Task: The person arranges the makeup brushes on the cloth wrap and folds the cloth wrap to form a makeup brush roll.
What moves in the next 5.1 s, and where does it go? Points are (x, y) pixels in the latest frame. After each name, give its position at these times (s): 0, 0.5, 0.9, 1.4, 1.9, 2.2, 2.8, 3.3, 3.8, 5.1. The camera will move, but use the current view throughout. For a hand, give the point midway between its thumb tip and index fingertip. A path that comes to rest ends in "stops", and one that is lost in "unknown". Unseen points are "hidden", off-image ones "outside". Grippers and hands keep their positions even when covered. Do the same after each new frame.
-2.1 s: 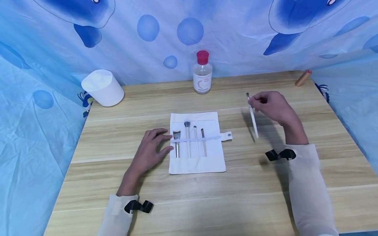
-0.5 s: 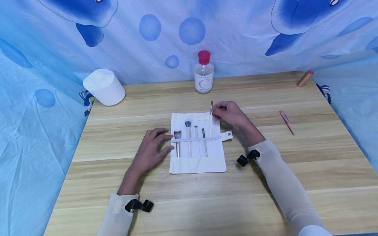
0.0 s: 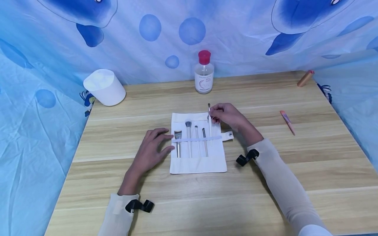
slim white-handled makeup brush: (210, 123) (210, 125) (211, 127) (211, 131) (212, 141) stops
pink makeup brush: (288, 123) (288, 123) (288, 123) (288, 123) (288, 123) (288, 123) (285, 118) (283, 114) (282, 116) (222, 118)
right hand: (207, 113) (206, 112) (206, 114) (207, 118) (208, 128) (209, 125) (261, 108) (284, 120) (279, 119) (221, 107)

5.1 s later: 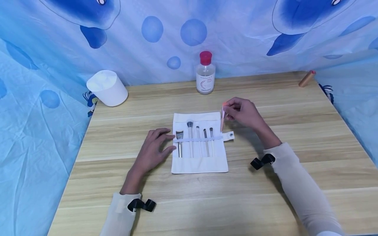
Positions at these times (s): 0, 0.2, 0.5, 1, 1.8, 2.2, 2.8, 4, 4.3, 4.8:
white cloth brush wrap with snap strap: (199, 143) (199, 143) (199, 143) (199, 143) (199, 143) (199, 143) (200, 142) (207, 138) stops
slim white-handled makeup brush: (213, 142) (213, 142) (213, 142) (213, 142) (213, 142) (213, 142) (213, 142) (212, 124) (208, 124) (207, 123)
pink makeup brush: (223, 118) (220, 122) (219, 129) (218, 139) (220, 144) (220, 144) (220, 144) (214, 119) (208, 119) (207, 118)
right hand: (222, 108) (218, 113) (217, 120) (215, 130) (218, 124) (207, 129) (173, 166) (222, 163) (234, 155) (235, 155)

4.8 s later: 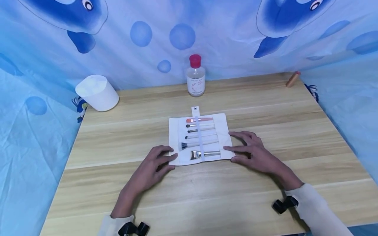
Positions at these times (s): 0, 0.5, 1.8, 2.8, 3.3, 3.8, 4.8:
white cloth brush wrap with snap strap: (200, 139) (200, 138) (199, 135) (199, 134) (199, 133) stops
left hand: (171, 163) (170, 161) (169, 152) (170, 155) (170, 150) (170, 144) (172, 145)
right hand: (227, 155) (228, 153) (228, 147) (228, 151) (228, 147) (227, 140) (226, 142)

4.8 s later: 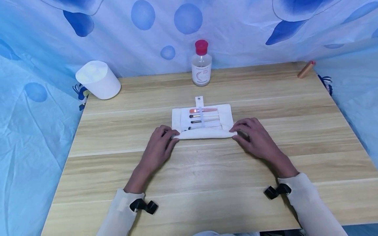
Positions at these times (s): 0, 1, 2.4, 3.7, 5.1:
pink makeup brush: (203, 110) (203, 110) (203, 110) (202, 115) (202, 118)
left hand: (174, 138) (173, 130) stops
right hand: (230, 136) (230, 127) (228, 128) (228, 122) (228, 127)

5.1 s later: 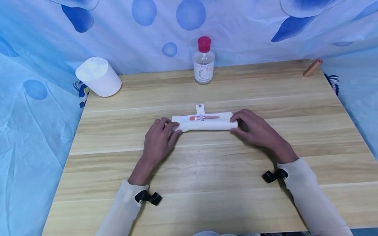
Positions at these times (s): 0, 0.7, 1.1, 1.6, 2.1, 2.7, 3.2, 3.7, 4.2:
white cloth brush wrap with snap strap: (204, 122) (204, 121) (204, 121) (205, 126) (204, 127) (204, 128) stops
right hand: (230, 127) (229, 122) (228, 119) (227, 119) (227, 120) (227, 121) (228, 123) (226, 124) (228, 127)

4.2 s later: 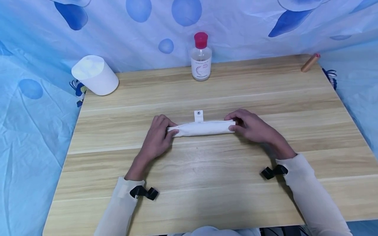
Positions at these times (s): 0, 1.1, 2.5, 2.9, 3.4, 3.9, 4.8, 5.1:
right hand: (225, 124) (224, 128) (198, 125) (199, 128) (199, 128) (197, 131) (210, 123) (218, 125)

